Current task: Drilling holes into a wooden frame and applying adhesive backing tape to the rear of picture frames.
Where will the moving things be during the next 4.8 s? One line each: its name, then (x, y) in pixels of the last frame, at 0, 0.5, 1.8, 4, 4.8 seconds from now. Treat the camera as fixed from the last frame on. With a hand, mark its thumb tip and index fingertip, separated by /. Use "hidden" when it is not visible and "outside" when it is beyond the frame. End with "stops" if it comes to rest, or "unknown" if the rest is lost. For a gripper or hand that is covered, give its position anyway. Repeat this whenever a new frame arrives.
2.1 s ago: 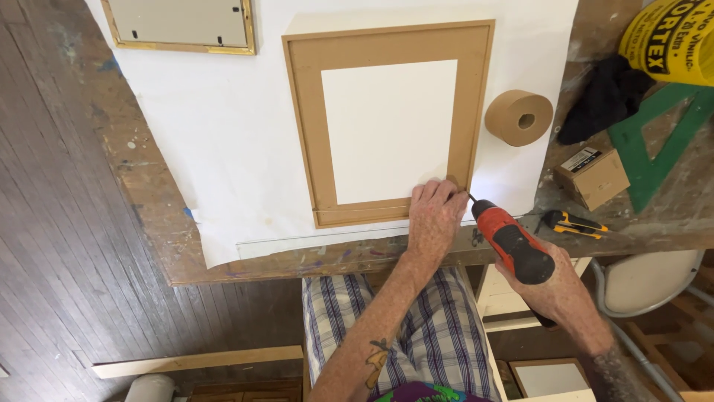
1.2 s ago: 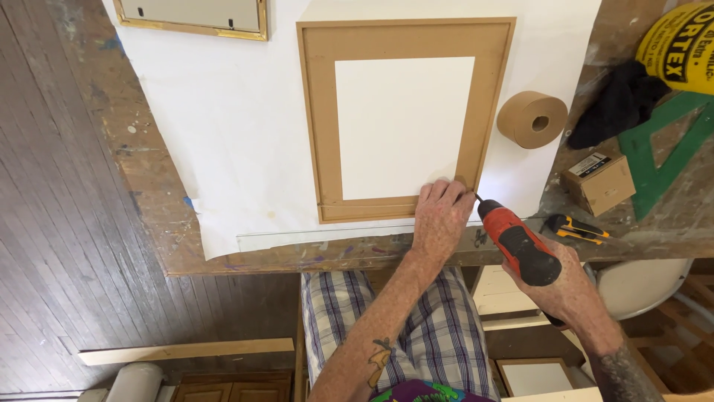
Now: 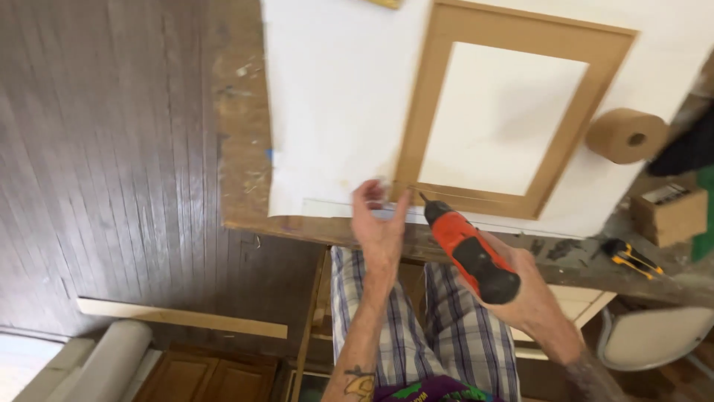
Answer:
red and black cordless drill: (471, 252) (462, 228) (471, 221) outside outside
left hand: (408, 194)/(381, 182) (403, 192)/(390, 178) (404, 190)/(395, 179) (551, 215)/(571, 204) (553, 220)/(538, 181)
right hand: (467, 276)/(460, 246) (423, 262)/(438, 235) (437, 254)/(446, 247) outside (661, 144)/(649, 124)

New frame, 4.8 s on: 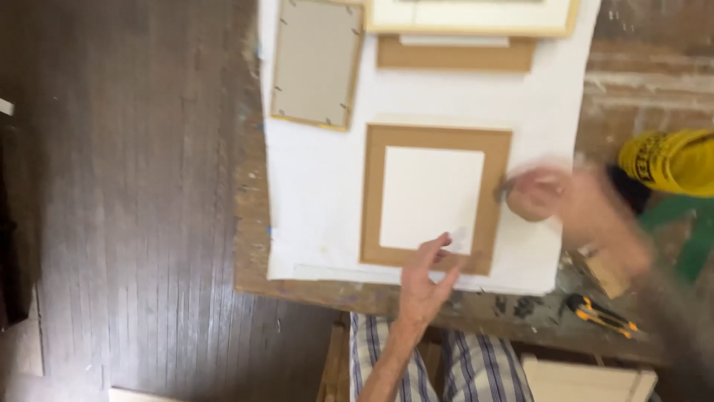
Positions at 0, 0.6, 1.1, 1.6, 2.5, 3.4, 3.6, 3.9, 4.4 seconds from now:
small dark teal ink stamp: (504, 188) (427, 251) (483, 244) (453, 236) (430, 247) (444, 291) (442, 282) (482, 231) (628, 98)
small black stamp cap: hidden (418, 253) (425, 259) (409, 271) (411, 278) (432, 293) (435, 283) hidden hidden
left hand: (461, 264)/(449, 235) (427, 268)/(422, 243) (435, 273)/(425, 248) (415, 281)/(408, 264) (420, 290)/(408, 271) (440, 311)/(434, 284) (447, 300)/(439, 277) (442, 275)/(422, 222) (377, 215)/(364, 201)
right hand: (514, 201)/(506, 188) (420, 259)/(423, 239) (484, 240)/(475, 231) (447, 242)/(459, 227) (429, 253)/(426, 246) (439, 297)/(445, 281) (450, 285)/(449, 275) (490, 235)/(493, 228) (629, 100)/(634, 93)

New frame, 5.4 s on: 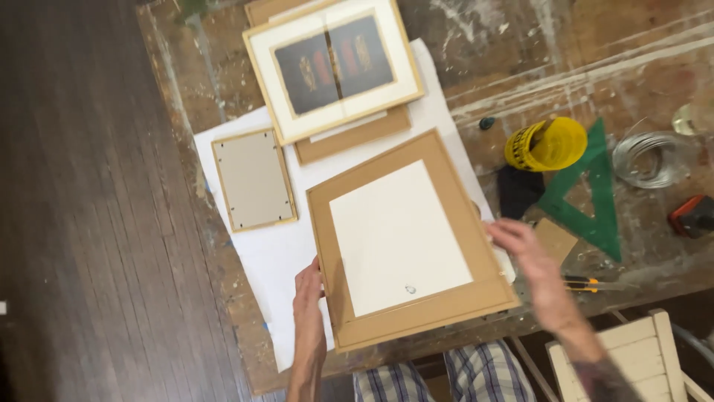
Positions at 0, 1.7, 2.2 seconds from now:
large wooden picture frame with brown-taped white backing: (402, 240) (506, 21) (506, 21)
small gold picture frame with grey backing: (254, 180) (254, 180) (268, 169)
left hand: (314, 270)/(318, 255) (500, 28)/(468, 15) (259, 176)/(217, 181)
right hand: (518, 254)/(487, 230) (512, 26)/(492, 34) (290, 188)/(297, 172)

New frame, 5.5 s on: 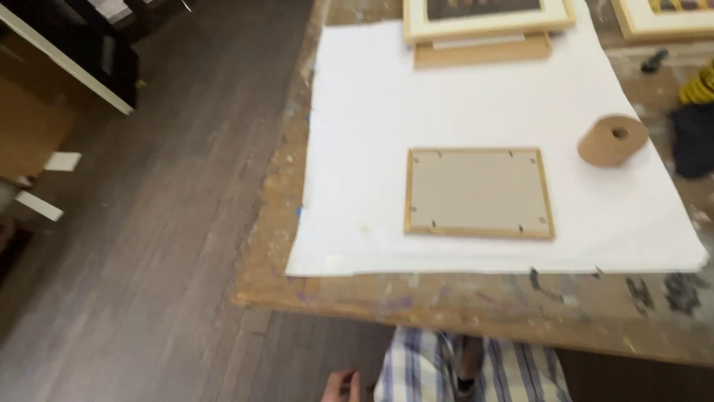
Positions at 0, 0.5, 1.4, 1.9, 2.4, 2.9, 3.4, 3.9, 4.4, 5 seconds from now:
roll of brown paper tape: (612, 141) (612, 141) (597, 166) (477, 239) (454, 246) (456, 223) (453, 221) stops
left hand: (356, 370)/(356, 370) (430, 245)/(410, 204) (441, 271)/(419, 231) (465, 274)/(450, 232) (407, 262)/(406, 233) (411, 246)/(406, 227) (405, 238)/(401, 226) stops
right hand: (631, 361)/(614, 344) (546, 245)/(557, 213) (577, 204)/(608, 140) (489, 286)/(498, 219) (461, 287)/(464, 245) (451, 252)/(461, 215) (448, 250)/(456, 214) stops

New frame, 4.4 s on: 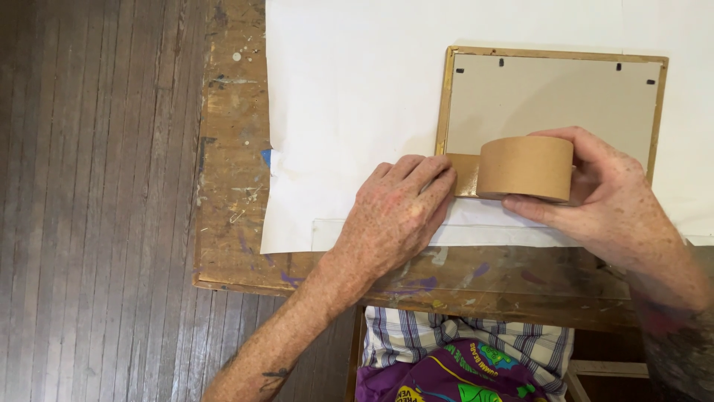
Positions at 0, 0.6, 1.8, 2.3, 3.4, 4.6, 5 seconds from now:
roll of brown paper tape: (525, 169) (524, 169) outside outside outside stops
left hand: (449, 190)/(451, 173) (446, 188)/(453, 171) (452, 196)/(459, 177) (452, 196)/(457, 178) (449, 193)/(449, 181) (581, 196)/(599, 177) (575, 195)/(591, 183)
right hand: (509, 209)/(525, 150) (510, 212)/(524, 150) outside outside (635, 208)/(639, 182) (644, 175)/(642, 160) (639, 170)/(637, 159)

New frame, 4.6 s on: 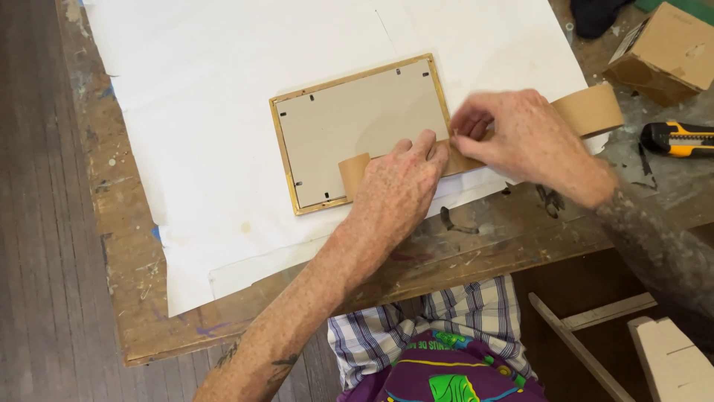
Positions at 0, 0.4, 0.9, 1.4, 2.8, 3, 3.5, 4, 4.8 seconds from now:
roll of brown paper tape: (587, 111) (587, 111) (587, 111) (587, 111) (587, 111) (587, 111) (582, 111) (570, 79) outside
left hand: (428, 173)/(434, 153) (423, 174)/(431, 160) (426, 174)/(430, 161) (429, 173)/(429, 162) (429, 168)/(433, 157) (432, 168)/(434, 158) (445, 172)/(444, 135) (508, 188)/(508, 148) (606, 141)/(600, 111)
right hand: (457, 141)/(457, 129) (454, 138)/(453, 130) (455, 140)/(454, 132) (456, 140)/(455, 130) (456, 138)/(460, 120) (457, 144)/(460, 118) (551, 141)/(597, 70) (565, 100)/(565, 37) (601, 141)/(605, 114)

